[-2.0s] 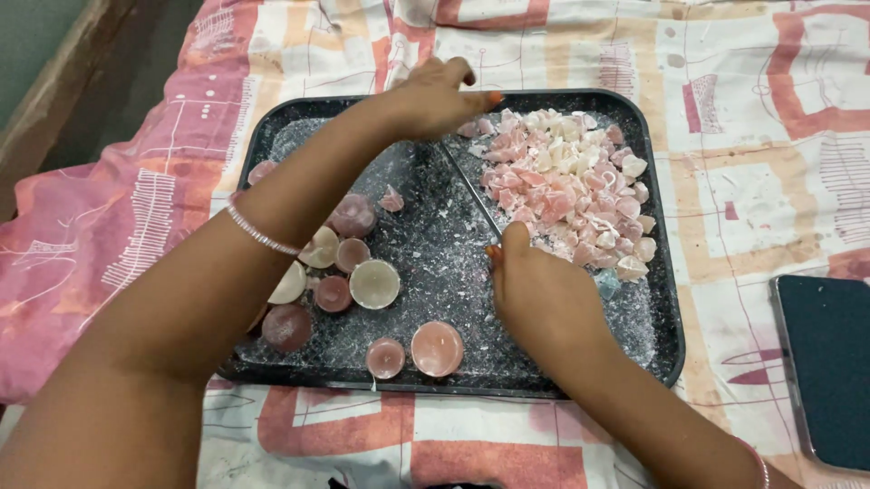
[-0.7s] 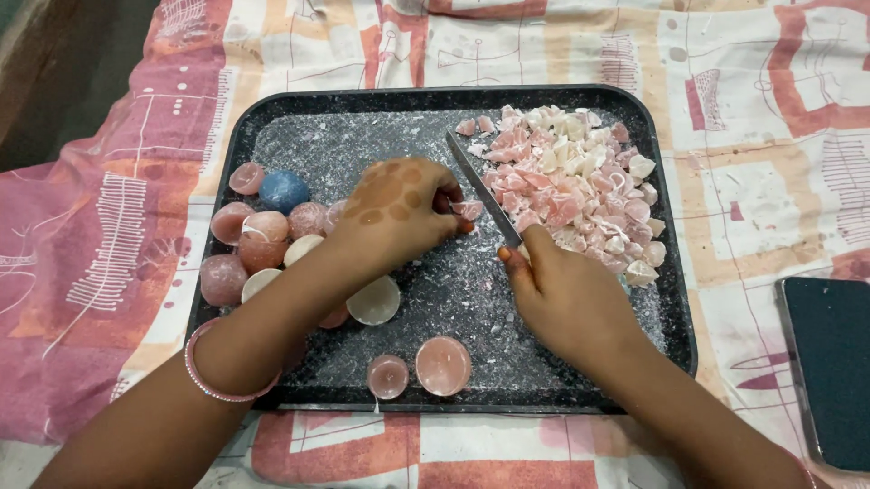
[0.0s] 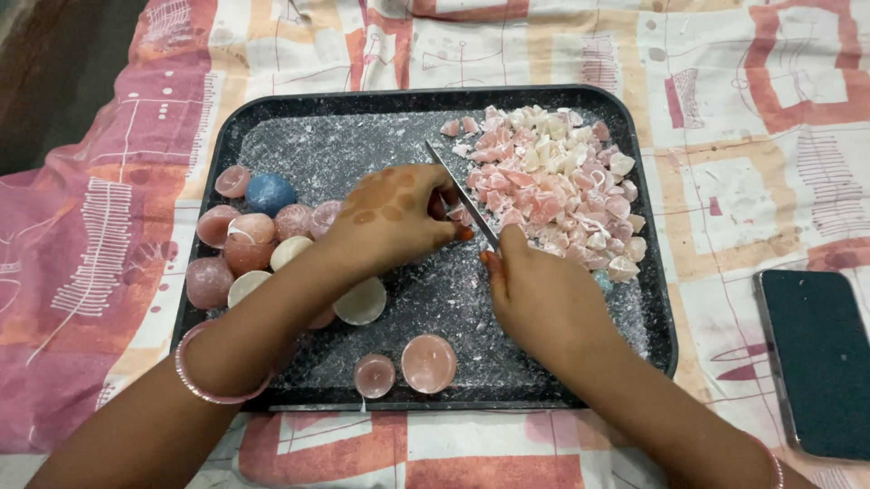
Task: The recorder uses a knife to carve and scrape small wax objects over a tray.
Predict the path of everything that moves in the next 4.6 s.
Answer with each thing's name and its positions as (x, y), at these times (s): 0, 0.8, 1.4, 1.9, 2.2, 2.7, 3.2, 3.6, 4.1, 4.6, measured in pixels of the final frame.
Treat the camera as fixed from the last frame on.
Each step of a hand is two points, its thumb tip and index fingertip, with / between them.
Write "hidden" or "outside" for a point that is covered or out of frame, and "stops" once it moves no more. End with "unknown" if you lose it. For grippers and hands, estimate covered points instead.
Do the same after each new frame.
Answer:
steel knife: (477, 217) (481, 221) (480, 223) (485, 223) (451, 183) (474, 249) (497, 208) (515, 178) (506, 178) (503, 177)
rounded pink wax chunk: hidden hidden hidden hidden hidden (538, 155) (480, 142) (480, 142) (463, 149) (459, 130)
left hand: (469, 235)/(447, 204) (527, 97)/(454, 84) (527, 95)/(455, 84) (562, 102)/(521, 82) (551, 215)/(556, 208) (540, 162)/(543, 148) (434, 175)/(434, 143) (463, 194)/(484, 132) (433, 182)/(446, 141) (442, 165)/(463, 134)
right hand: (489, 257)/(513, 257) (492, 255)/(516, 256) (489, 255)/(509, 261) (492, 254)/(514, 258) (495, 273)/(502, 275) (486, 275)/(511, 273) (511, 254)/(534, 260) (518, 225)/(544, 234) (514, 222)/(540, 231) (512, 221)/(536, 230)

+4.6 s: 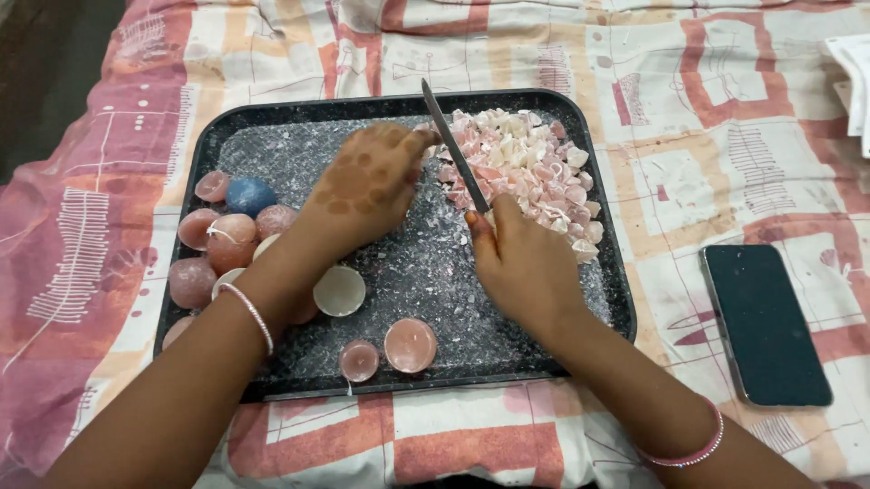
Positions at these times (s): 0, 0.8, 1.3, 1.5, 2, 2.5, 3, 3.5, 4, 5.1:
steel knife: (468, 178) (443, 197) (444, 199) (443, 202) (443, 205) (443, 203) (443, 205) (451, 204) (452, 205) (441, 208)
rounded pink wax chunk: (427, 133) (404, 184) (414, 196) (417, 200) (427, 211) (422, 211) (421, 207) (426, 198) (425, 197) (437, 202)
left hand: (413, 169)/(430, 140) (421, 193)/(409, 179) (410, 205)/(409, 178) (407, 215)/(409, 190) (427, 229)/(408, 202) (433, 229)/(412, 202) (423, 218)/(413, 194) (417, 210)/(405, 185) (426, 217)/(418, 181) (437, 125)/(395, 132)
right hand: (477, 216)/(500, 225) (459, 237)/(482, 239) (457, 240)/(482, 244) (458, 242)/(484, 246) (456, 243)/(482, 241) (457, 243)/(480, 242) (457, 243)/(481, 244) (466, 244)/(488, 248) (467, 247)/(489, 246) (458, 250)/(480, 249)

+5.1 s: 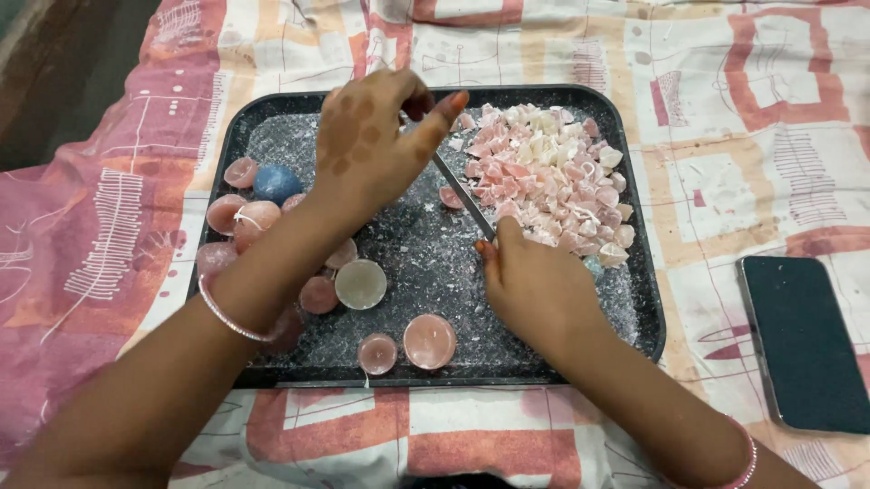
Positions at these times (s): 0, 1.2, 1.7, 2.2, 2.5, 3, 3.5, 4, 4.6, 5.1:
left hand: (469, 118)/(425, 124) (512, 110)/(449, 94) (508, 115)/(449, 101) (470, 98)/(452, 109) (462, 100)/(450, 111) (479, 97)/(455, 99) (435, 223)/(428, 200) (450, 211)/(436, 193) (448, 210)/(433, 193) (448, 223)/(435, 200)
right hand: (485, 247)/(507, 247) (483, 250)/(504, 252) (480, 255)/(496, 261) (478, 258)/(497, 263) (478, 258)/(495, 262) (480, 254)/(501, 258) (483, 244)/(505, 247) stops

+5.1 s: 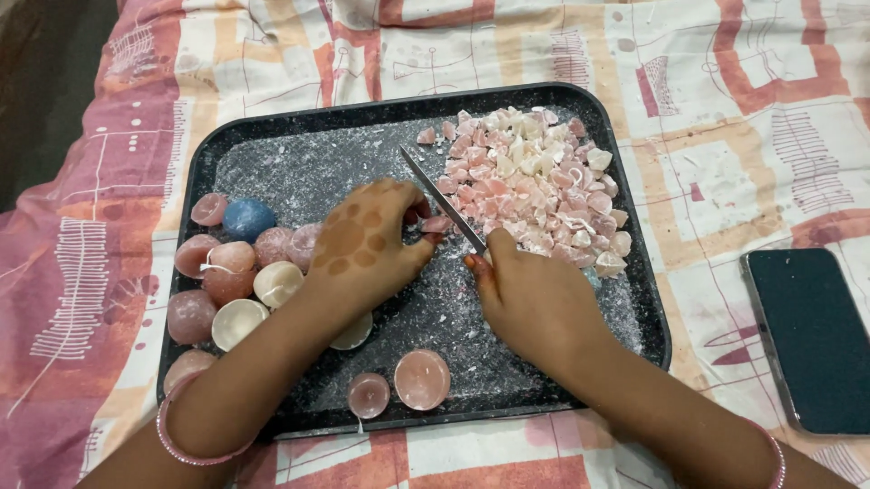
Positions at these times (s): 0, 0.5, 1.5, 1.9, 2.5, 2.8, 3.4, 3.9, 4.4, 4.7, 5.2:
left hand: (434, 239)/(419, 215) (437, 224)/(420, 216) (440, 223)/(419, 223) (441, 222)/(418, 223) (436, 232)/(417, 228) (439, 222)/(422, 216) (437, 227)/(418, 227) (496, 89)/(435, 69) (491, 101)/(426, 94) (490, 102)/(427, 93) (482, 87)/(429, 101)

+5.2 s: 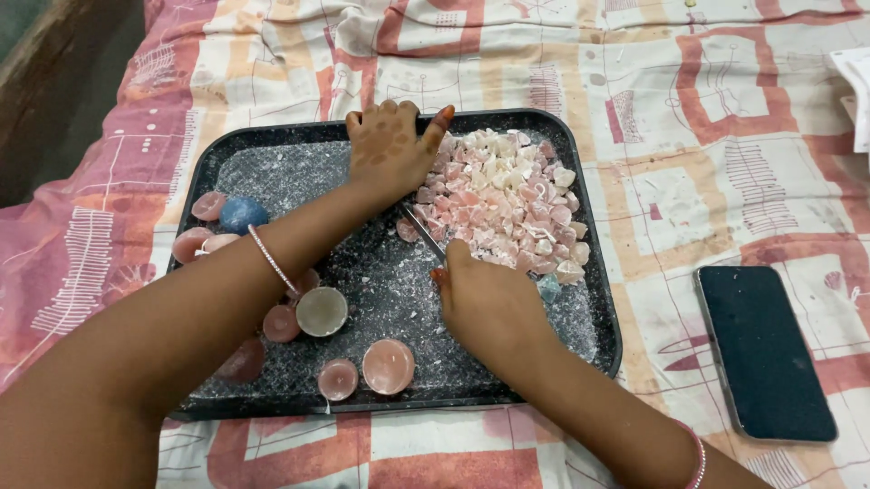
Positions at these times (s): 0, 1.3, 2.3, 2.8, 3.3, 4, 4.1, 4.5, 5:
steel knife: (426, 234) (423, 237) (421, 239) (418, 241) (413, 240) (410, 238) (411, 238) (410, 241) (401, 236)
left hand: (455, 113)/(412, 124) (455, 120)/(415, 121) (461, 127)/(416, 132) (462, 136)/(412, 125) (468, 146)/(410, 133) (465, 155)/(413, 133) (464, 160)/(412, 136) (465, 168)/(409, 126) (465, 167)/(414, 138)
right hand: (440, 273)/(462, 272) (432, 275)/(458, 275) (439, 281)/(454, 281) (441, 282)/(453, 279) (436, 288)/(444, 284) (443, 291)/(443, 281) (443, 289)/(443, 280) (435, 285)/(439, 277) (443, 305)/(407, 231)

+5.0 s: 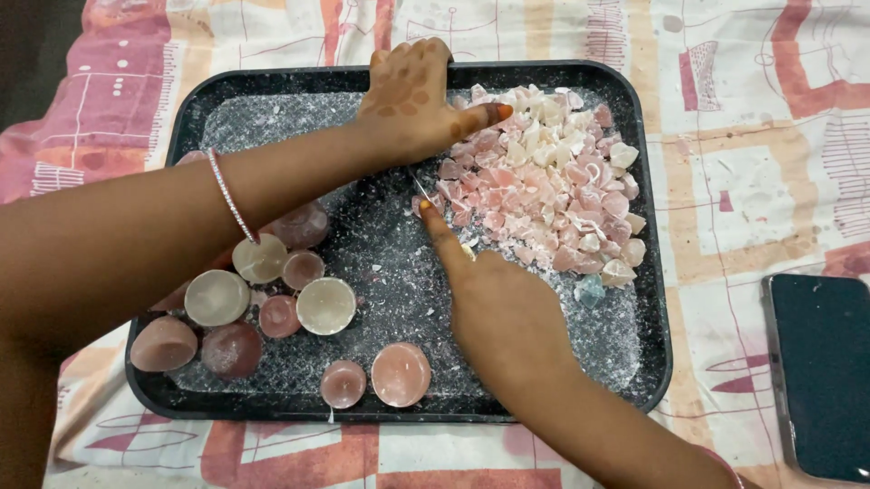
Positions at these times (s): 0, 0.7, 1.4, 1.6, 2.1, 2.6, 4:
steel knife: (427, 198) (430, 187) (476, 188) (461, 181) (456, 205) (479, 191) (453, 215)
rounded pink wax chunk: (421, 205) (421, 205) (421, 205) (429, 214) (420, 217) (425, 219) (425, 223)
left hand: (508, 113)/(444, 71) (497, 109)/(443, 64) (443, 175)/(437, 148) (438, 211)/(430, 185) (436, 228)/(422, 188) (426, 224)/(419, 197) (440, 224)/(423, 205)
right hand: (475, 286)/(436, 196) (470, 274)/(443, 191) (489, 245)/(492, 169) (478, 249)/(483, 175) (478, 267)/(471, 196) (499, 251)/(500, 176) (475, 277)/(477, 210)

